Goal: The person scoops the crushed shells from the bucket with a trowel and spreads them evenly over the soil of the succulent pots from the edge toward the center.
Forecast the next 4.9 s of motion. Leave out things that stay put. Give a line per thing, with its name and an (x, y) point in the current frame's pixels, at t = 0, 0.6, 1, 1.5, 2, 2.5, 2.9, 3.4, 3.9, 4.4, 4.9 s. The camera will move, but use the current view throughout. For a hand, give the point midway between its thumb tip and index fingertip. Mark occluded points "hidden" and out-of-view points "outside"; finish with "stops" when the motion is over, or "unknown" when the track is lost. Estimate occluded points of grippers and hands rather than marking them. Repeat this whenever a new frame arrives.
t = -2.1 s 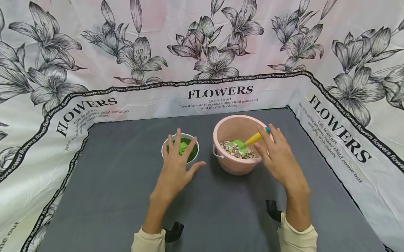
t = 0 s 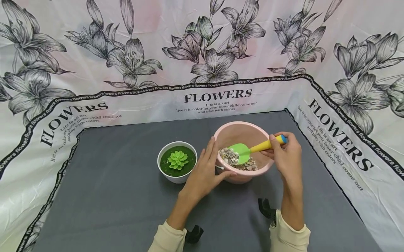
green trowel with yellow handle: (254, 149) (269, 145) (268, 142) (262, 142) (254, 141) (243, 140) (232, 139) (217, 142) (203, 147) (195, 149) (185, 150)
left hand: (228, 156) (228, 156) (222, 154) (216, 152) (211, 152) (202, 152) (192, 151) (178, 154) (170, 160) stops
right hand: (274, 135) (295, 132) (298, 130) (293, 129) (285, 127) (271, 125) (259, 124) (242, 126) (224, 129) (214, 132) (200, 133)

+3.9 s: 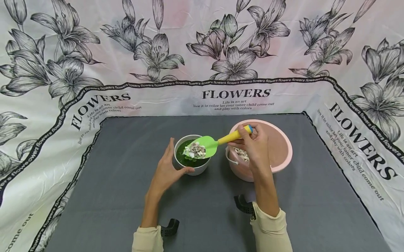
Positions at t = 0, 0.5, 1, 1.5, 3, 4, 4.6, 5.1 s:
green trowel with yellow handle: (220, 141) (212, 144) (204, 144) (200, 143) (215, 139) (249, 137) (273, 136) (285, 139)
left hand: (187, 152) (185, 153) (185, 154) (189, 161) (186, 155) (216, 148) (229, 147) (240, 149)
right hand: (243, 126) (232, 128) (219, 128) (211, 129) (236, 125) (278, 124) (305, 126) (310, 128)

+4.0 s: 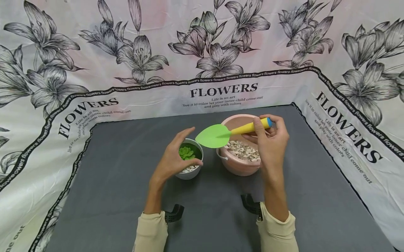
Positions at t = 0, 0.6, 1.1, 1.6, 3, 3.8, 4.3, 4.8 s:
green trowel with yellow handle: (234, 132) (257, 129) (269, 131) (262, 136) (255, 140) (272, 137) (275, 137) (263, 137)
left hand: (202, 146) (216, 144) (227, 145) (235, 149) (234, 149) (234, 148) (231, 148) (221, 146)
right hand: (260, 118) (286, 118) (292, 119) (272, 125) (275, 127) (300, 125) (306, 123) (294, 122)

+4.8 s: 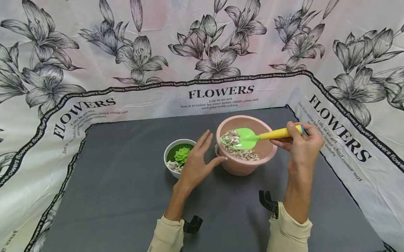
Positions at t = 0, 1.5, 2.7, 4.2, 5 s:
green trowel with yellow handle: (262, 137) (218, 137) (193, 143) (188, 143) (213, 135)
left hand: (221, 146) (184, 148) (176, 157) (176, 162) (173, 145)
right hand: (292, 123) (242, 123) (205, 129) (195, 132) (234, 123)

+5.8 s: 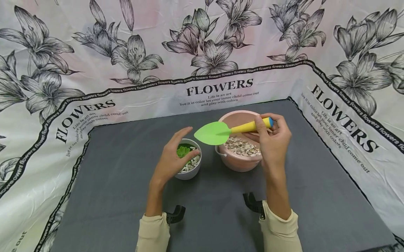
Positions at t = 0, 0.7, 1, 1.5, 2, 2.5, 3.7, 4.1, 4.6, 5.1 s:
green trowel with yellow handle: (233, 130) (261, 129) (256, 132) (255, 135) (249, 135) (250, 139) (262, 132) (262, 130) (255, 130) (242, 131)
left hand: (199, 140) (219, 142) (227, 143) (231, 145) (231, 145) (231, 145) (227, 143) (222, 142) (212, 142) (200, 142)
right hand: (260, 116) (279, 117) (263, 123) (258, 128) (256, 129) (258, 127) (286, 121) (287, 119) (282, 118) (269, 118)

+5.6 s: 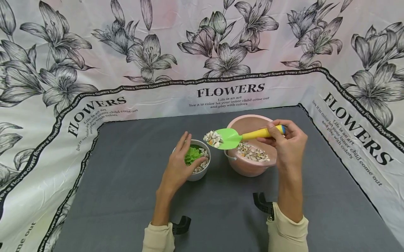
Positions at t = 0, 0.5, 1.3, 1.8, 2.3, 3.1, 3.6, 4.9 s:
green trowel with yellow handle: (244, 137) (228, 141) (200, 146) (194, 145) (191, 144) (195, 139) (213, 135) (272, 131)
left hand: (202, 146) (190, 149) (179, 157) (183, 158) (182, 158) (186, 162) (186, 158) (224, 148)
right hand: (271, 123) (251, 126) (211, 133) (202, 136) (198, 136) (206, 135) (231, 129) (293, 124)

